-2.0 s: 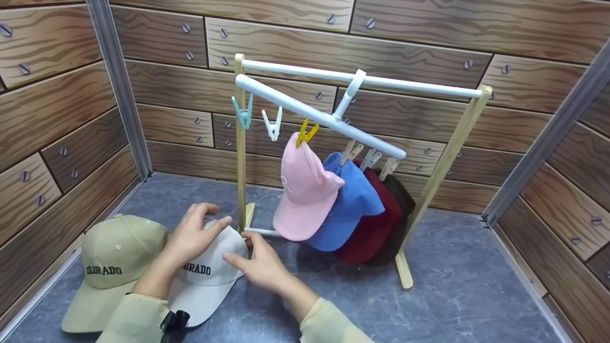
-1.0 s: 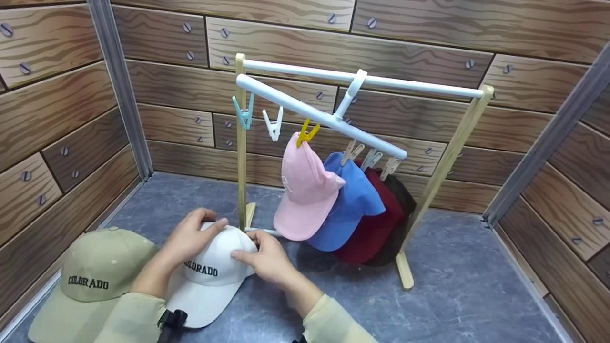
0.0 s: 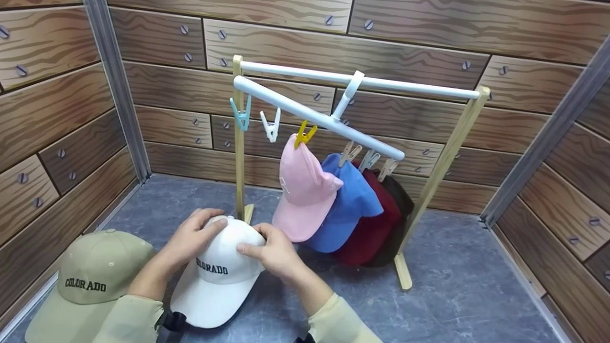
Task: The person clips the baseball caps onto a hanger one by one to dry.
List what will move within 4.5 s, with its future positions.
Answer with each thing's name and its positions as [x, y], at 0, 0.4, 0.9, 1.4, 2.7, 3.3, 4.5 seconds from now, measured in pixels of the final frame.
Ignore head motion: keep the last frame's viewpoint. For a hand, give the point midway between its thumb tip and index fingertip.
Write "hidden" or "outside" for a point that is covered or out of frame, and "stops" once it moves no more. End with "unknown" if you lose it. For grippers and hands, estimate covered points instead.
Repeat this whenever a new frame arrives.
white baseball cap: [219, 271] [222, 270] [224, 271] [227, 274] [245, 253] [252, 240] [257, 223]
left hand: [237, 219] [236, 218] [236, 220] [236, 224] [243, 208] [250, 196] [255, 176]
right hand: [253, 245] [253, 243] [254, 242] [257, 242] [267, 224] [273, 213] [277, 194]

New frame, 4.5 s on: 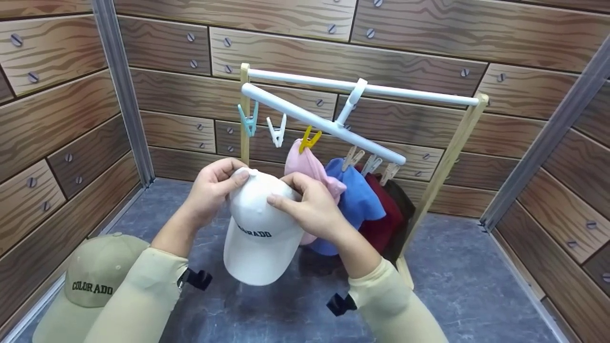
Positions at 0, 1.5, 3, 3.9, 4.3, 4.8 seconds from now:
white baseball cap: [263, 226] [267, 209] [271, 202] [268, 209] [269, 209] [277, 207]
left hand: [261, 181] [266, 159] [268, 156] [267, 159] stops
right hand: [283, 197] [289, 177] [287, 137] [276, 136] [284, 140] [294, 138]

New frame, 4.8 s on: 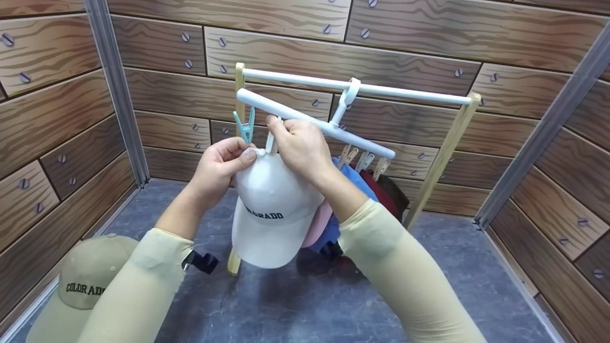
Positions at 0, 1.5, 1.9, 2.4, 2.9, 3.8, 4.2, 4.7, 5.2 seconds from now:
white baseball cap: [273, 207] [274, 205] [279, 211] [290, 215] [290, 216] [290, 212] [292, 206] [289, 198] [289, 196]
pale blue clip hanger: [321, 127] [322, 129] [324, 130] [331, 135] [332, 136] [325, 130] stops
white clothespin: [272, 136] [275, 136] [281, 145] [296, 164] [275, 147] stops
left hand: [266, 160] [271, 156] [269, 161] [271, 179] [270, 192] [269, 204] [271, 210] [269, 217] [264, 223]
right hand: [289, 138] [282, 154] [284, 163] [302, 175] [310, 191] [324, 213] [315, 227] [302, 240] [292, 249]

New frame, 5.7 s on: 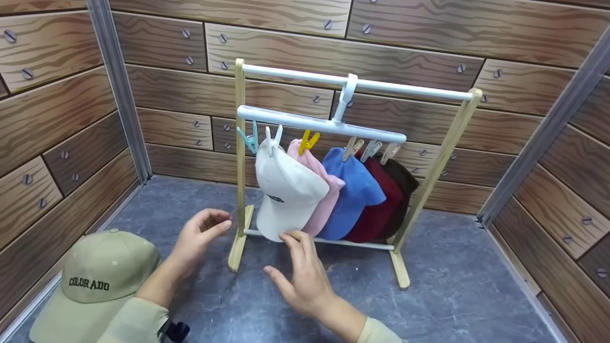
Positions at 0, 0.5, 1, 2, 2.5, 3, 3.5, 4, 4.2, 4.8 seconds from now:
khaki baseball cap: [93, 284] [93, 284] [93, 284] [104, 282] [107, 282] [107, 282] [123, 281] [151, 279] [160, 281] [174, 284]
left hand: [242, 223] [221, 218] [192, 208] [145, 224] [143, 225] [144, 227] [159, 224] [188, 227] [196, 229] [207, 230]
right hand: [283, 252] [268, 261] [255, 267] [224, 281] [215, 283] [214, 283] [216, 282] [221, 277] [223, 275] [224, 269]

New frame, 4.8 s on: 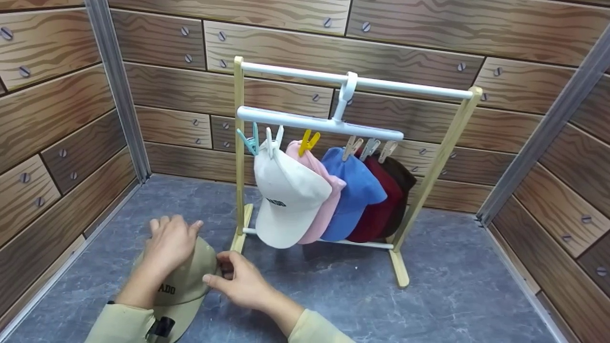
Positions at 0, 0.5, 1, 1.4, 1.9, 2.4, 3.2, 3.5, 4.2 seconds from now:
khaki baseball cap: [173, 284] [179, 287] [180, 290] [182, 290] [186, 291] [188, 293] [191, 287] [192, 283] [196, 273]
left hand: [206, 229] [211, 231] [217, 239] [210, 238] [201, 242] [198, 247] [191, 244] [192, 238] [199, 225]
right hand: [223, 268] [218, 262] [216, 268] [224, 269] [230, 268] [233, 265] [234, 258] [231, 256] [232, 250]

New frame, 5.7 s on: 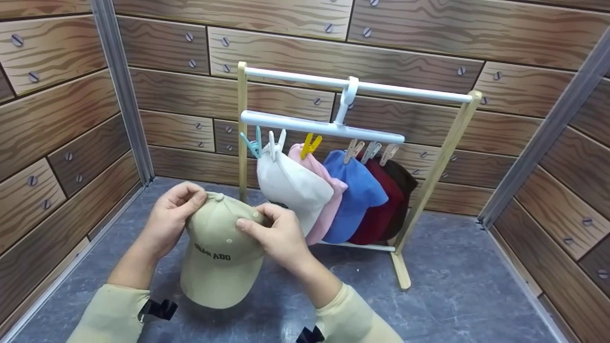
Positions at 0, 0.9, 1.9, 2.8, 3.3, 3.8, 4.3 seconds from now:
khaki baseball cap: [222, 250] [230, 238] [240, 226] [243, 215] stops
left hand: [218, 201] [226, 190] [232, 177] [233, 164] stops
right hand: [252, 223] [260, 211] [267, 197] [267, 186] [268, 185] [269, 186] [266, 177]

